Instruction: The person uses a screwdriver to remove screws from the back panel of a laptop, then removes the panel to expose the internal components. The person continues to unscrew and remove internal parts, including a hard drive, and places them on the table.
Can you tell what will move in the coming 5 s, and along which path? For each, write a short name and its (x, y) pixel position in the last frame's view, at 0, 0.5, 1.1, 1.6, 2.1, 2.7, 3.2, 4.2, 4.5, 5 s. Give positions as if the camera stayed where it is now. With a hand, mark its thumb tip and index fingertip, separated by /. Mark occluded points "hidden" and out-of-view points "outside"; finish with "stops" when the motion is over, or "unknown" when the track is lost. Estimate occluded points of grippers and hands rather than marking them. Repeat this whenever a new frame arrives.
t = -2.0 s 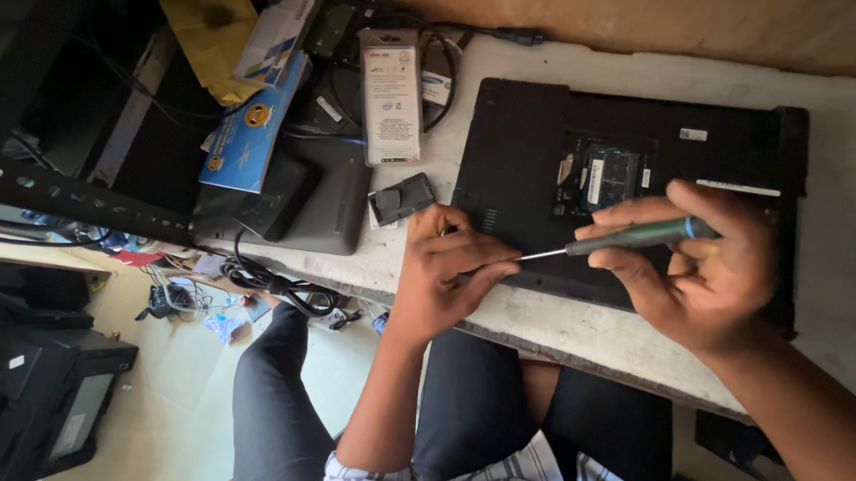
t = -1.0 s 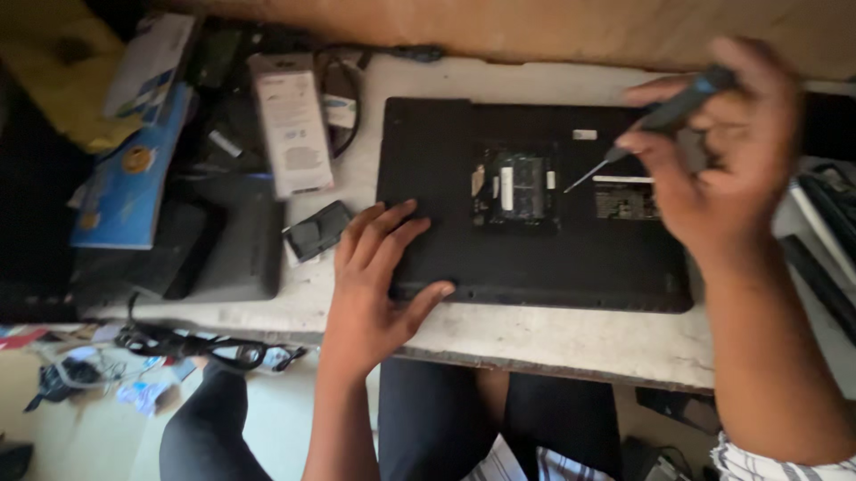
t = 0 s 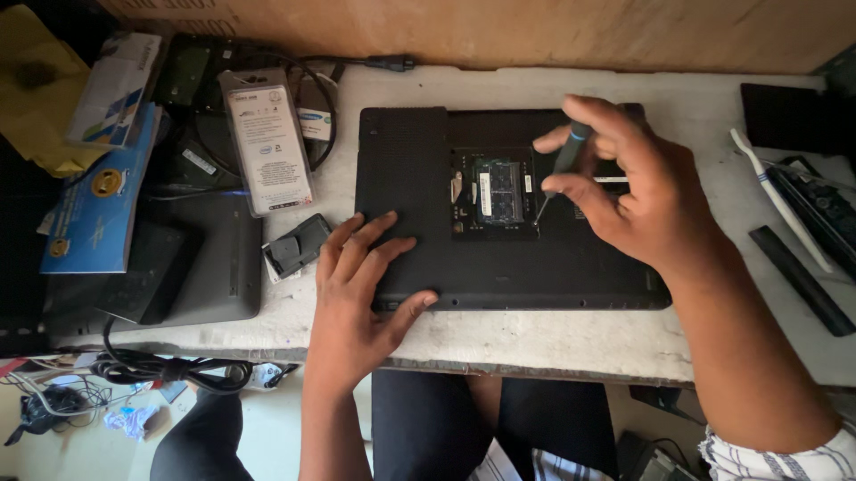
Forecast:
green-handled screwdriver: (562, 166) (572, 159) (576, 170) (569, 176) (578, 170) (569, 168) (578, 176) (586, 183) (810, 46) (704, 191)
left hand: (440, 299)/(410, 243) (490, 319)/(491, 301) (685, 315)/(670, 250) (675, 300)/(674, 226) (674, 309)/(667, 242) (668, 303)/(665, 237) (662, 286)/(661, 237) (687, 309)/(669, 245) (650, 360)/(666, 330) (340, 340)/(308, 324)
right hand: (552, 177)/(572, 102) (560, 152)/(583, 92) (559, 162)/(569, 99) (540, 173)/(545, 112) (564, 155)/(557, 104) (557, 153)/(554, 97) (549, 160)/(559, 104) (578, 162)/(578, 114) (735, 69)/(755, 20) (690, 181)/(695, 143)

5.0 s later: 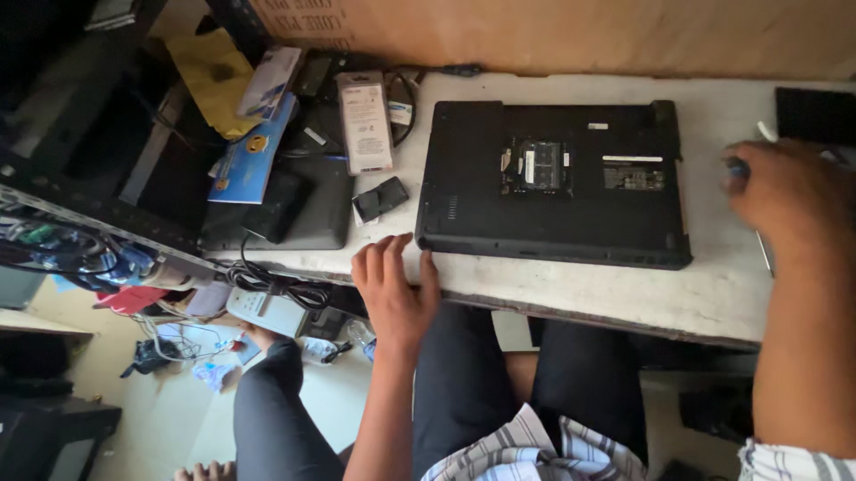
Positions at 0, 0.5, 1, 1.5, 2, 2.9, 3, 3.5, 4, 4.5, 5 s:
green-handled screwdriver: (744, 190) (771, 224) stops
small black plastic card: (369, 202) hidden hidden hidden hidden (552, 268) (545, 266) (581, 262) (568, 264) (521, 282) (528, 271)
left hand: (424, 255)/(406, 234) (418, 206)/(415, 173) (385, 217)/(365, 184) (371, 204)/(377, 196) (370, 206)/(371, 199) (522, 271)/(515, 246) (506, 251)/(498, 229) (540, 277)/(536, 255) (533, 270)/(531, 251) (473, 237)/(482, 222) (481, 235)/(487, 228)
right hand: (735, 187)/(741, 155) (682, 239)/(708, 222) (671, 241)/(698, 226) (673, 242)/(701, 227) (668, 243)/(697, 225) (559, 281)/(555, 276) (553, 284)/(548, 275) (594, 276)/(601, 265) (585, 278)/(573, 269) (522, 301)/(515, 278) (534, 283)/(529, 281)

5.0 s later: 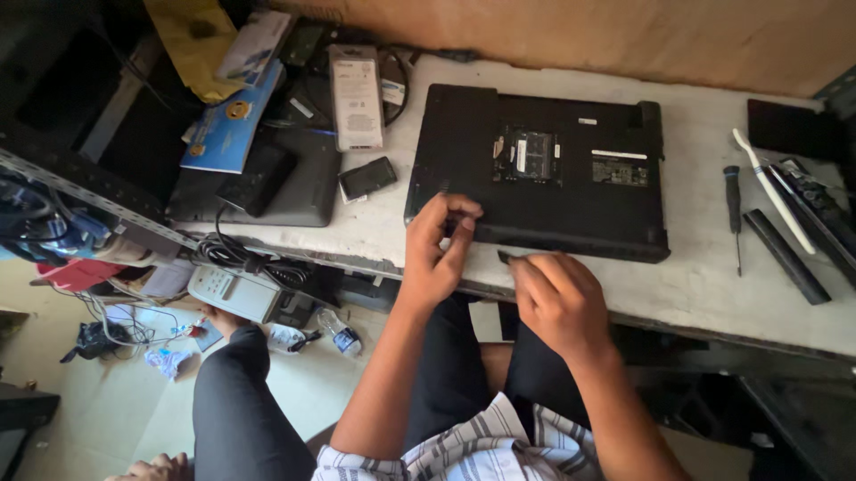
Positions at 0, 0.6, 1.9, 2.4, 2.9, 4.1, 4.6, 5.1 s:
small black plastic card: (506, 258) (524, 248) (521, 250) (523, 249) hidden (519, 253) hidden hidden
left hand: (467, 217)/(474, 210) (506, 258)/(515, 229) (492, 258)/(502, 221) (492, 258)/(502, 221) (488, 257)/(500, 221) (484, 255)/(499, 226) (484, 266)/(497, 229) (481, 265)/(497, 226)
right hand: (519, 266)/(515, 263) (530, 256)/(527, 249) (532, 260)/(524, 255) (534, 260)/(526, 252) (530, 265)/(514, 244) (519, 261)/(525, 255) stops

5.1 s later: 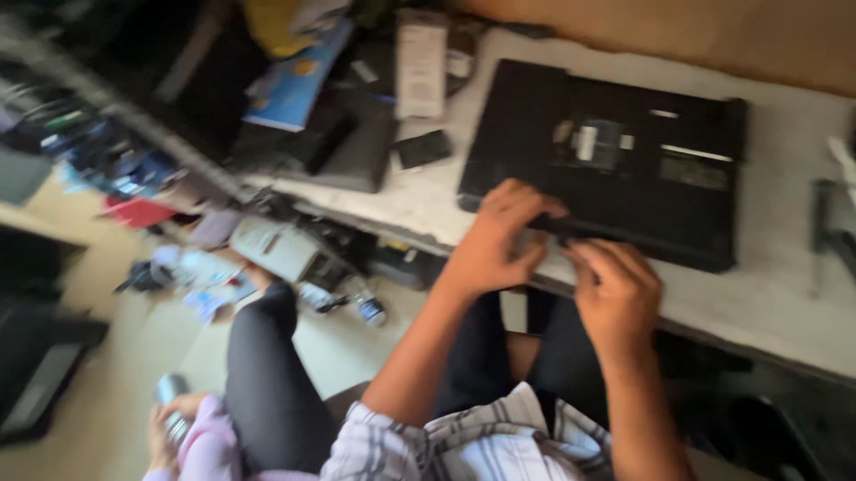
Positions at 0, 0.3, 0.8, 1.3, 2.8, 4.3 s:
steel water bottle: (175, 408) (175, 408) (175, 408) (175, 408) (175, 408) (146, 321)
left hand: (535, 249)/(559, 211) (535, 249)/(558, 215) (540, 243)/(558, 206) (540, 237)/(558, 204) (236, 256)/(195, 274) (169, 308)/(136, 240)
right hand: (576, 252)/(580, 244) (575, 240)/(589, 233) (568, 239)/(595, 208) (577, 243)/(588, 208) (576, 255)/(587, 230) (519, 340)/(521, 320)

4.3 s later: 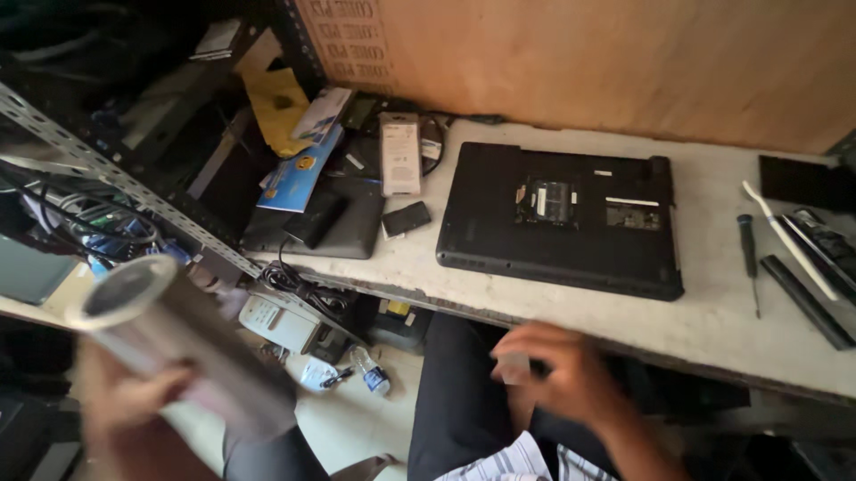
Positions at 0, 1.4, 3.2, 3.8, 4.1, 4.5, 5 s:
steel water bottle: (187, 347) (607, 397) hidden hidden hidden (690, 383) (719, 437)
steel bottle cap: hidden (596, 384) (556, 278) (596, 302) (623, 318) (673, 348) (733, 390)
left hand: (187, 369)/(161, 311) (590, 430)/(597, 369) (575, 282)/(567, 245) unknown
right hand: (500, 371)/(500, 353) (563, 408)/(595, 336) unknown

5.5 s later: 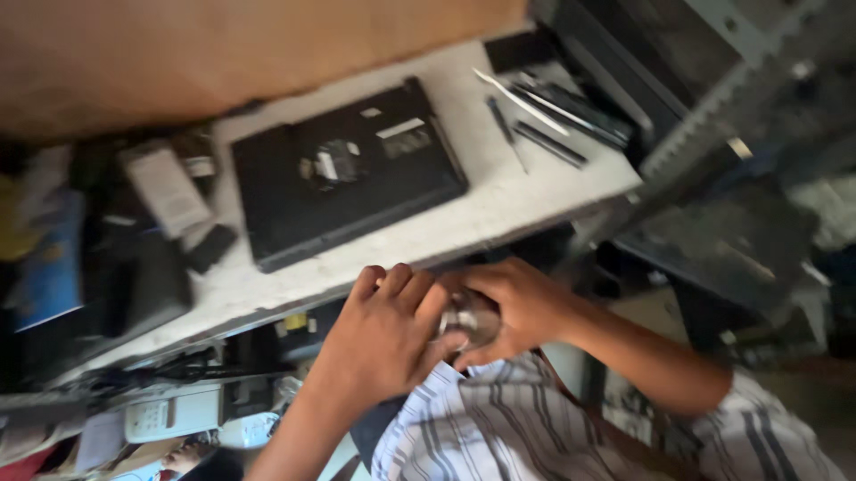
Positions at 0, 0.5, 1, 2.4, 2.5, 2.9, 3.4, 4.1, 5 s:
steel water bottle: (475, 325) (602, 308) (642, 377) (577, 360) stops
steel bottle cap: (457, 321) (621, 288) (644, 369) (579, 359) stops
black laptop: (348, 171) (348, 171) (348, 171) (348, 171) (348, 171) (348, 171) (348, 171) (328, 180) (342, 185)
left hand: (465, 355)/(446, 302) (409, 248)/(380, 203) (338, 222)/(317, 193) (354, 223)/(324, 215) (350, 221)/(324, 212) (354, 218)/(326, 209) (358, 224)/(331, 204) (268, 233)/(219, 227) (259, 233)/(242, 232)
right hand: (465, 367)/(444, 287) (603, 332)/(592, 273) (631, 394)/(648, 348) (595, 313)/(608, 309) (608, 303)/(617, 303) (661, 296)/(654, 296) (585, 304)/(588, 310) (411, 173)/(432, 154) (474, 78)/(511, 21)

